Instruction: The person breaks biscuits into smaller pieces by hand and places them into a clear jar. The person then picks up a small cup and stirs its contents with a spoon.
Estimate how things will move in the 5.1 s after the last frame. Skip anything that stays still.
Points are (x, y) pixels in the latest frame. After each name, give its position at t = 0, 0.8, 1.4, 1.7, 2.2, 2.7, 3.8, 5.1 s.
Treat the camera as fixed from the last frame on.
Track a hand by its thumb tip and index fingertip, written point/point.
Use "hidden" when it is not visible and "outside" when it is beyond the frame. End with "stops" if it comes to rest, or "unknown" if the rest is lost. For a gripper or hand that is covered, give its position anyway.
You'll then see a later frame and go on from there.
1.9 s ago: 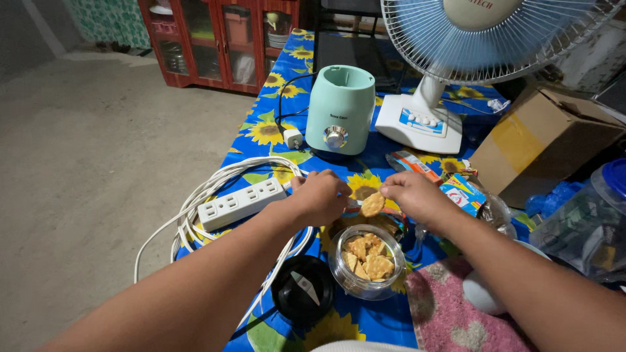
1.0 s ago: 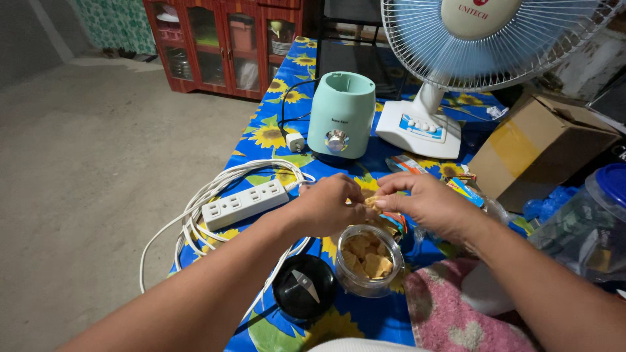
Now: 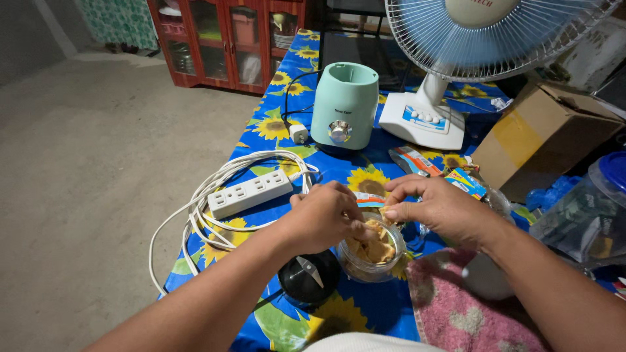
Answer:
open orange and blue biscuit packet: (370, 202) (370, 202) (370, 202) (370, 202) (365, 196) (367, 186) (356, 188) (374, 187)
left hand: (369, 238)/(356, 226) (360, 246)/(360, 221) (357, 228)/(359, 224) (360, 229)/(367, 213) (351, 210)/(349, 200) (344, 197)/(338, 195) (349, 205)/(346, 196) (365, 191)/(358, 183)
right hand: (390, 214)/(389, 216) (384, 223)/(379, 218) (381, 230)/(386, 227) (388, 223)/(378, 215) (398, 212)/(378, 211) (386, 203)/(369, 187) (356, 214)/(359, 200) (393, 167)/(391, 166)

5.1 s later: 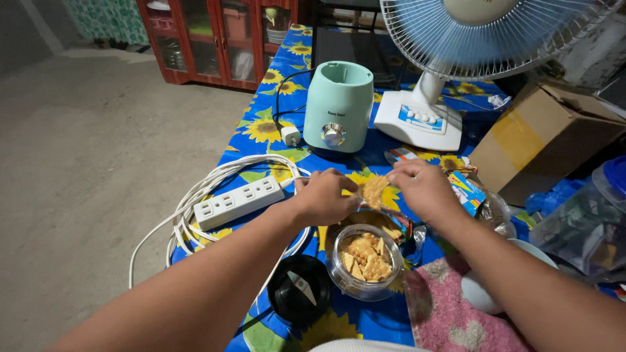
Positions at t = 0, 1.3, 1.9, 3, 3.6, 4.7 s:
round golden biscuit: (376, 192) (366, 212) (361, 217) (364, 222) (365, 224) (379, 226)
open orange and blue biscuit packet: (372, 215) (390, 273) stops
left hand: (362, 203)/(355, 194) (367, 227)/(359, 222) (356, 227)/(342, 216) (362, 241)/(351, 233) (370, 237)/(359, 220) (352, 249)/(356, 241)
right hand: (392, 177)/(390, 175) (379, 217)/(367, 218) (384, 221)/(378, 220) (376, 223)/(369, 222) (370, 224)/(363, 232) (387, 217)/(378, 215)

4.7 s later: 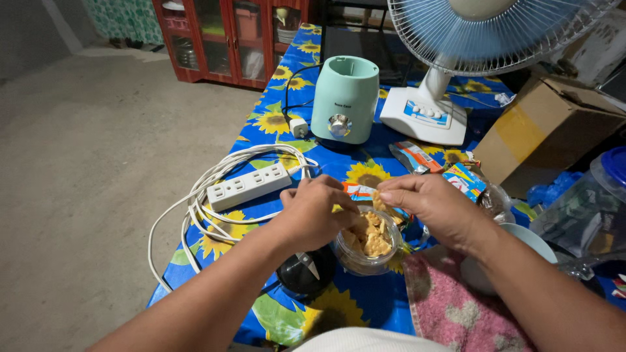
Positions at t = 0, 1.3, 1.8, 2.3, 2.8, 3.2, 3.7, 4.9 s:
round golden biscuit: hidden hidden hidden (367, 193) (366, 192) (367, 187) (379, 181) (370, 188)
open orange and blue biscuit packet: (363, 194) (363, 194) (368, 190) (374, 183) (362, 182) (366, 180) (373, 182) (376, 211)
left hand: (352, 223)/(356, 217) (358, 211)/(350, 202) (357, 207)/(354, 188) (350, 183)/(352, 182) (353, 181)/(350, 179) (348, 184)/(343, 174) (355, 177)/(353, 174) (366, 196)/(357, 183)
right hand: (385, 195)/(378, 195) (389, 201)/(386, 195) (394, 210)/(378, 209) (387, 193)/(379, 179) (379, 209)/(372, 190) (380, 185)/(379, 180) (391, 177)/(393, 188) (377, 191)/(366, 190)

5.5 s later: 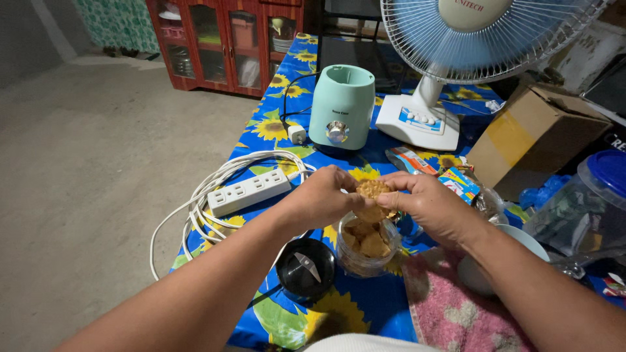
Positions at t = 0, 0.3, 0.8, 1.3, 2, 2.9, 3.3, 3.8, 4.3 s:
round golden biscuit: (372, 197) (372, 196) (375, 196) (372, 193) (371, 198) (365, 194) (362, 191) (362, 196) (357, 213)
left hand: (368, 206)/(361, 204) (363, 201)/(350, 197) (362, 194)/(354, 199) (367, 183)/(365, 196) (365, 187)/(358, 196) (360, 184)/(359, 188) (367, 190)/(356, 195) (362, 192)/(362, 199) (355, 202)/(348, 210)
right hand: (381, 200)/(370, 199) (391, 198)/(382, 193) (392, 197)/(383, 191) (379, 201)/(385, 196) (384, 199)/(378, 195) (368, 207)/(368, 201) (370, 208)/(362, 204) (372, 212)/(369, 211) (374, 217)/(374, 220)

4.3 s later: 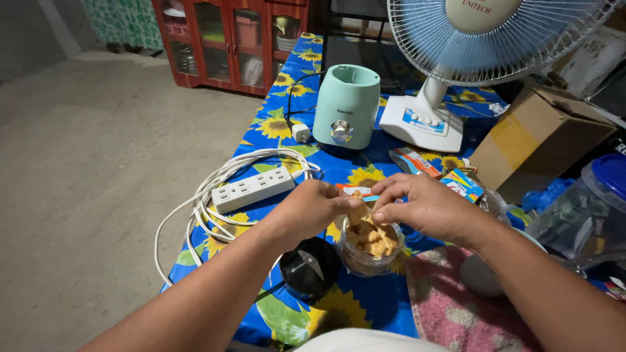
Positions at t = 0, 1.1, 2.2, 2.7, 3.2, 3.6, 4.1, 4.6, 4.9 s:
round golden biscuit: (360, 212) (371, 221) (372, 199) (372, 204) (375, 201) (374, 213) (378, 217) (372, 234) hidden
left hand: (358, 201)/(351, 209) (362, 222)/(362, 216) (373, 204)/(364, 201) (376, 207)/(365, 196) (375, 202)/(362, 205) (373, 208)/(363, 210) (376, 213)/(371, 206) (363, 223)/(358, 215) (361, 233)/(360, 219)
right hand: (378, 216)/(377, 219) (377, 237)/(387, 223) (378, 211)/(382, 212) (383, 216)/(376, 214) (388, 212)/(384, 208) (389, 234)/(386, 225) (395, 218)/(395, 217) (387, 236)/(374, 218) (384, 249)/(374, 223)

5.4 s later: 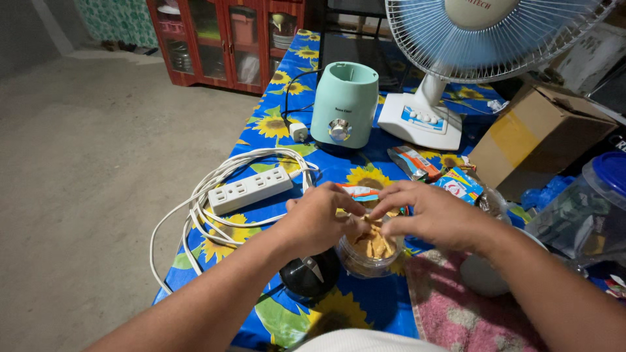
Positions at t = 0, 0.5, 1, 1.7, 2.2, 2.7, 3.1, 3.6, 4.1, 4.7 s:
round golden biscuit: hidden hidden hidden hidden (372, 190) (372, 190) (372, 190) (363, 195) (384, 180) (380, 187)
open orange and blue biscuit packet: (364, 195) (364, 195) (371, 195) (375, 186) (374, 183) (371, 186) (362, 192) (363, 192) (352, 200) (352, 200)
left hand: (360, 229)/(360, 217) (366, 222)/(355, 214) (362, 209)/(360, 194) (356, 200)/(354, 185) (353, 190)/(347, 179) (358, 192)/(350, 191) (353, 192)/(344, 193) (346, 191)/(339, 195) (377, 175)/(365, 162) (380, 185)/(372, 182)
right hand: (383, 234)/(373, 221) (384, 224)/(391, 221) (401, 195)/(394, 185) (404, 209)/(387, 208) (399, 192)/(393, 187) (388, 197)/(382, 183) (379, 205)/(385, 197) (385, 196)/(386, 194) (395, 178)/(393, 174) (395, 196)/(391, 192)

